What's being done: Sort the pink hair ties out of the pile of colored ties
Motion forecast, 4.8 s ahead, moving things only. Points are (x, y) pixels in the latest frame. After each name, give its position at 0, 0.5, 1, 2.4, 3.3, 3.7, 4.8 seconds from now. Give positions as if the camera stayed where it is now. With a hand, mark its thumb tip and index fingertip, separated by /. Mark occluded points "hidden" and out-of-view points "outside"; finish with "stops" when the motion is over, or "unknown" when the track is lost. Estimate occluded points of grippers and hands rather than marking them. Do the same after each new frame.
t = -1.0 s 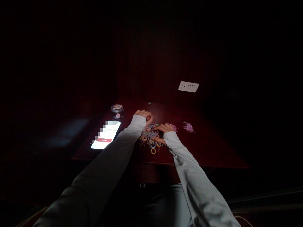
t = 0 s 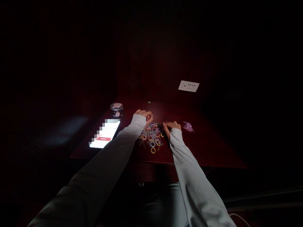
small pink hair tie: hidden hidden hidden (157, 120) (164, 116) (178, 119) hidden
left hand: (151, 116)/(150, 119) (151, 115)/(148, 119) (149, 110)/(149, 117) (154, 116)/(152, 120) (153, 117)/(152, 120) (152, 117)/(151, 121) (136, 99)/(139, 110)
right hand: (163, 122)/(161, 124) (164, 124)/(163, 123) (152, 125)/(150, 123) (157, 118)/(156, 120) (166, 115)/(164, 117) (179, 116)/(178, 120) (156, 121)/(156, 123)

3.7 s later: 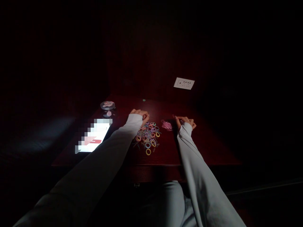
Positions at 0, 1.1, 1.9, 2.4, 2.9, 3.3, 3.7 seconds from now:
left hand: (147, 115)/(145, 119) (129, 96)/(133, 108) (135, 103)/(135, 107) (123, 100)/(125, 105) unknown
right hand: (175, 114)/(174, 119) (151, 120)/(151, 122) (155, 116)/(154, 119) (149, 116)/(148, 117) (136, 121)/(136, 122) (136, 122)/(136, 123) (138, 116)/(139, 120)

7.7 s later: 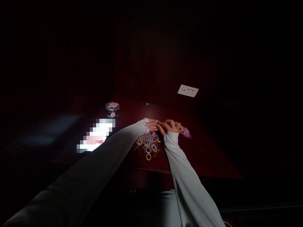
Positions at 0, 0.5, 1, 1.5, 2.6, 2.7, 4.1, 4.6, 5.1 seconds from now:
left hand: (158, 120)/(159, 123) (151, 109)/(153, 111) (139, 104)/(142, 106) (142, 105)/(144, 111) (137, 135)/(135, 129) (137, 135)/(135, 129) (146, 128)/(148, 123) (147, 125)/(148, 125) (148, 127)/(149, 127)
right hand: (158, 123)/(158, 123) (178, 120)/(177, 122) (173, 125)/(173, 129) (169, 127)/(167, 127) (162, 140)/(158, 141) (162, 140)/(158, 142) unknown

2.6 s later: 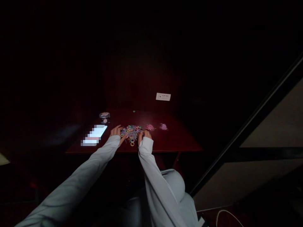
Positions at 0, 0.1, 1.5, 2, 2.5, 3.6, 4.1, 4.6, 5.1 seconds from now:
left hand: (125, 133)/(123, 129) (125, 133)/(123, 129) (131, 127)/(133, 123) (131, 124)/(132, 125) (132, 126)/(134, 126) (128, 121)/(130, 121) (122, 122)/(127, 122) (127, 122)/(128, 122) (129, 123)/(129, 122)

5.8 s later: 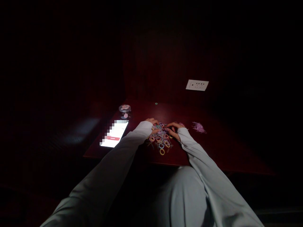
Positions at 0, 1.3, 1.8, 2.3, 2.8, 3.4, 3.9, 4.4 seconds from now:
left hand: (158, 130)/(158, 126) (158, 126)/(160, 126) (155, 124)/(158, 125) (158, 128)/(157, 127) (158, 127)/(157, 127) (160, 125)/(160, 126) stops

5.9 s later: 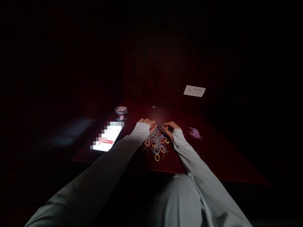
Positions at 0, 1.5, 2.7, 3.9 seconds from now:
small pink hair tie: (156, 127) (151, 119) stops
left hand: (154, 125)/(154, 127) (152, 110)/(150, 119) stops
right hand: (161, 126)/(161, 126) (162, 128)/(159, 135) (162, 132)/(158, 133) (156, 131)/(156, 134)

